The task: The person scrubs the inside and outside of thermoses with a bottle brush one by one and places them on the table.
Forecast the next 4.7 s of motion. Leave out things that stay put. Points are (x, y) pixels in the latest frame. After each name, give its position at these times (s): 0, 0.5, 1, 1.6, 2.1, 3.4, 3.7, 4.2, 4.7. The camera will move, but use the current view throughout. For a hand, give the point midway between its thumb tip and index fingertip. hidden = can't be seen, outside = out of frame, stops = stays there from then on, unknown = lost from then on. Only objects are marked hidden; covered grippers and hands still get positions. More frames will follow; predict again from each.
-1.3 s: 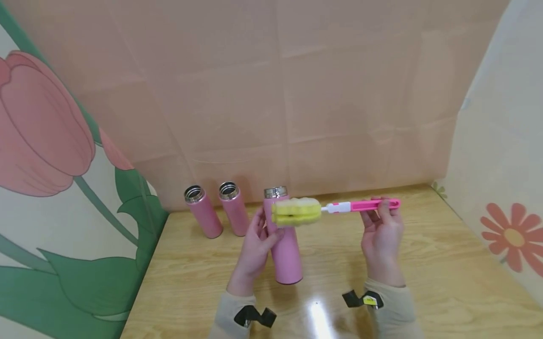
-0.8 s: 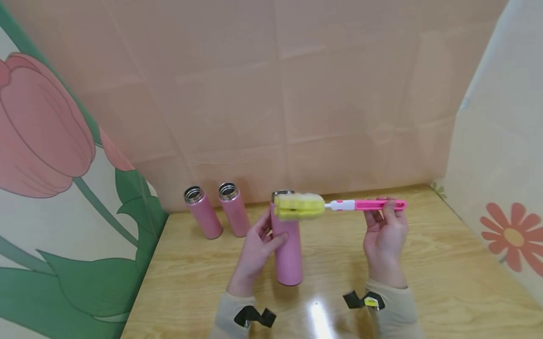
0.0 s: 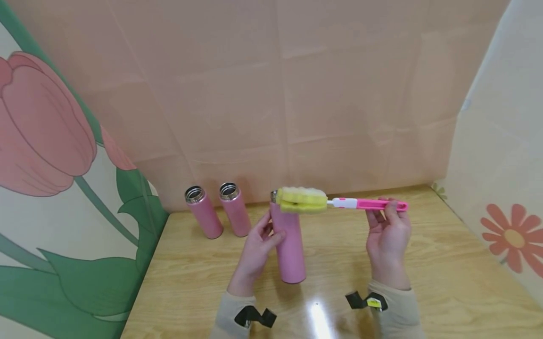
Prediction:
pink thermos: (288, 238) (284, 233) (279, 230) (276, 229) (276, 230) (288, 244) (287, 243) (286, 239) (281, 234)
yellow sponge bottle brush with pink handle: (341, 202) (338, 213) (333, 230) (334, 243) (336, 240) (340, 205) (344, 203) (336, 212) (333, 224)
left hand: (290, 218) (283, 213) (278, 210) (274, 209) (275, 210) (296, 221) (295, 220) (287, 216) (280, 211)
right hand: (401, 199) (394, 198) (382, 200) (378, 206) (380, 205) (398, 198) (402, 198) (391, 199) (382, 200)

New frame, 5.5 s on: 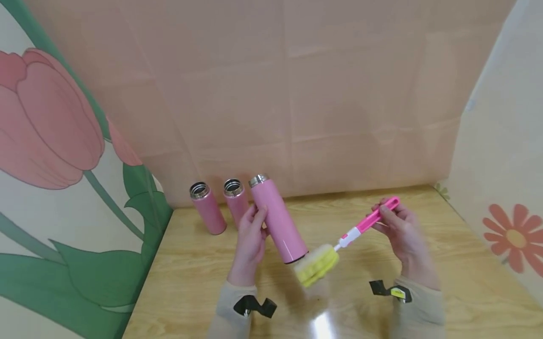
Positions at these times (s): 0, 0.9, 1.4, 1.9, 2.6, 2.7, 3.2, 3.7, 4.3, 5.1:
yellow sponge bottle brush with pink handle: (347, 240) (342, 237) (341, 240) (340, 238) (359, 238) (364, 239) (372, 242) (370, 240) (374, 232) hidden
right hand: (387, 207) (390, 214) (389, 214) (388, 215) (401, 218) (406, 219) (416, 223) (415, 221) (418, 218) unknown

